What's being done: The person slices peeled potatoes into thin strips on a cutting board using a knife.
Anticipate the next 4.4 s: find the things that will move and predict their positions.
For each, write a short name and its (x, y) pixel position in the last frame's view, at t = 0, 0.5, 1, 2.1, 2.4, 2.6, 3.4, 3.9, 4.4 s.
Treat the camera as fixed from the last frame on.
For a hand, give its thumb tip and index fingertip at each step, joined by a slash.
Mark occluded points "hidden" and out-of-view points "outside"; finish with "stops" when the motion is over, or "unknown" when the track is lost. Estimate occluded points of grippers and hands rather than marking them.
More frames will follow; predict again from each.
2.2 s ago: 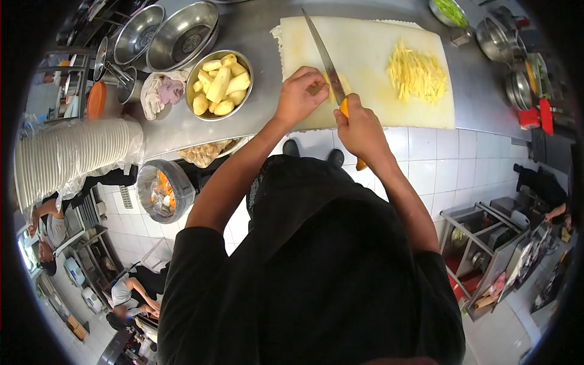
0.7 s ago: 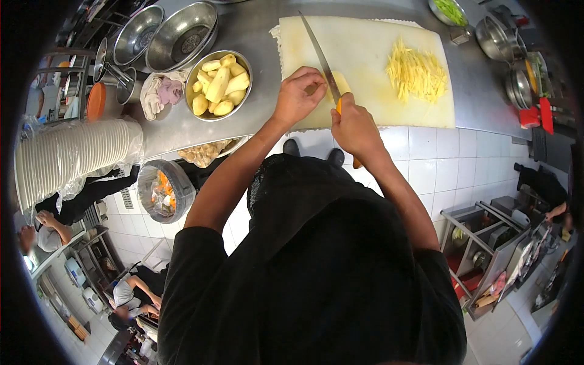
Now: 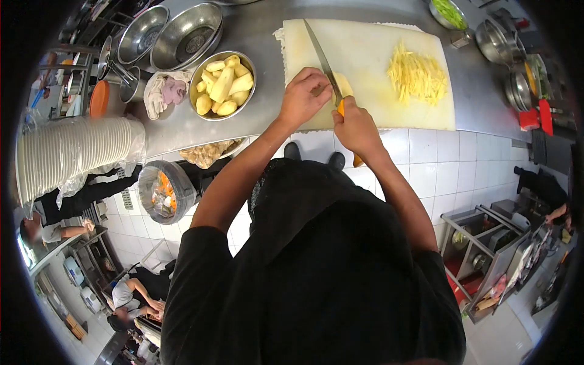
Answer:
left hand: (328, 87)/(327, 81) (329, 85)/(339, 78) (323, 78)/(334, 82) (324, 82)/(330, 80) (325, 79)/(327, 82) (327, 80)/(332, 84) (333, 83)/(338, 84) (343, 71)/(349, 74) (324, 85)/(323, 81)

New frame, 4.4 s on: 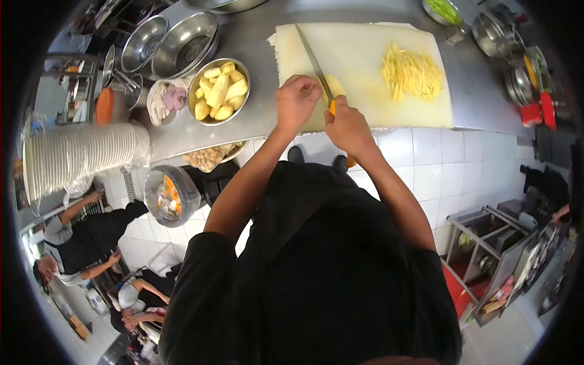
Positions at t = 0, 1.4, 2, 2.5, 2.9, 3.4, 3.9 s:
knife with orange handle: (327, 89) (332, 94) stops
right hand: (327, 113)/(338, 109) (335, 119)/(347, 117) stops

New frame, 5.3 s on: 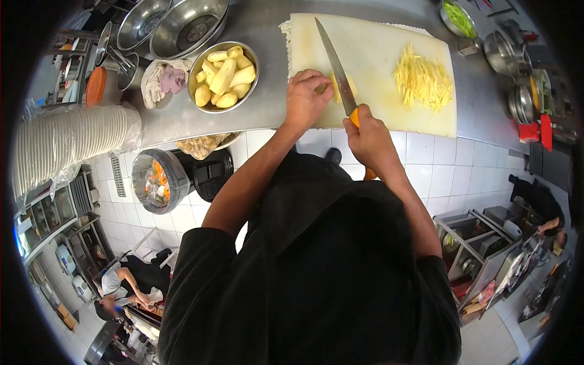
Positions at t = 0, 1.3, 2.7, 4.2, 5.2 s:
right hand: (348, 121)/(360, 121) (342, 115)/(352, 113) (347, 118)/(358, 117) (341, 112)/(352, 111) (351, 115)/(363, 115)

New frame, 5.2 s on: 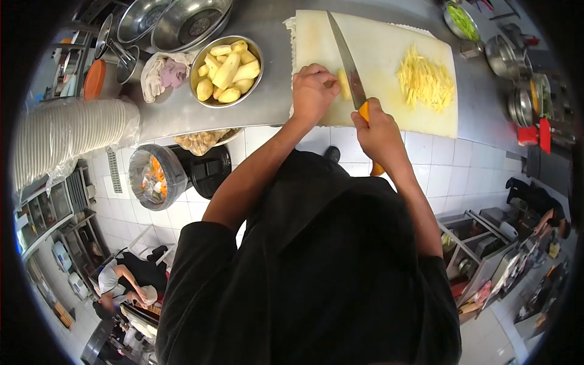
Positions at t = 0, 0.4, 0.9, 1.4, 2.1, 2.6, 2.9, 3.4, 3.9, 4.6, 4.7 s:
knife with orange handle: (357, 89) (361, 92) (360, 95) (358, 92) (352, 89) (349, 88) (349, 88) (360, 86) (388, 95) (384, 117) (381, 117)
peeled potato piece: (344, 84) (345, 84) (344, 85) (343, 86) (343, 86) (343, 86) (350, 83) (346, 84) (355, 89) stops
left hand: (337, 85)/(335, 82) (335, 84)/(334, 81) (338, 86)/(337, 81) (338, 84)/(337, 81) (337, 84)/(336, 82) (336, 84)/(336, 81) (340, 84)/(338, 78) (342, 84)/(340, 80) (350, 88)/(358, 84) (352, 83)/(357, 72) (352, 85)/(355, 74)
right hand: (356, 114)/(367, 114) (361, 117)/(371, 120) (360, 121)/(369, 124) (357, 113)/(365, 120) (350, 110)/(360, 114) (344, 110)/(354, 111) (345, 110)/(355, 110) (356, 112)/(366, 112) (386, 123)/(392, 121) (382, 140)/(389, 138) (380, 140)/(387, 136)

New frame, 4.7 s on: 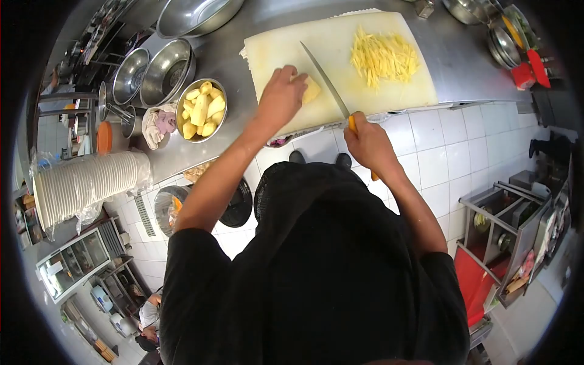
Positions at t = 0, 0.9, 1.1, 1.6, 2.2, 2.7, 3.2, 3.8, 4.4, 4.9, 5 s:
knife with orange handle: (342, 107) (333, 112) (330, 99) (338, 103) (338, 110) (336, 114) (324, 99) (324, 103) (317, 98) (321, 103) (314, 86)
left hand: (305, 87)/(305, 76) (297, 96)/(304, 83) (299, 97)/(304, 83) (313, 102)/(310, 88) (309, 99)/(309, 86) (304, 93)/(305, 83) (298, 90)/(304, 80) stops
right hand: (348, 129)/(356, 124) (341, 141)/(346, 121) (340, 126)/(339, 95) (347, 128)/(345, 100) (347, 136)/(347, 109) (345, 141)/(344, 111) (332, 126)/(331, 95) (333, 130)/(329, 96) (324, 126)/(325, 92) (332, 129)/(326, 94) (322, 109)/(318, 78)

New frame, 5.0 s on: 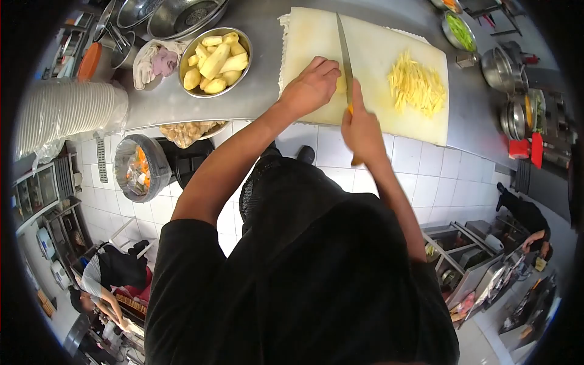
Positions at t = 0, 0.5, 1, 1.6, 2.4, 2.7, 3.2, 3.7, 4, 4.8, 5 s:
knife with orange handle: (349, 86) (355, 108) (354, 92) (354, 91) (351, 106) (345, 66) (347, 103) (354, 82) (347, 101) (347, 65) (350, 98)
right hand: (348, 112)/(356, 80) (357, 133)/(365, 97) (356, 116)/(363, 81) (356, 116)/(364, 80) (352, 131)/(363, 95) (346, 87)/(355, 56) (345, 132)/(357, 95) (357, 102)/(363, 73) (345, 129)/(356, 94) (349, 89)/(355, 58) (352, 123)/(360, 81)

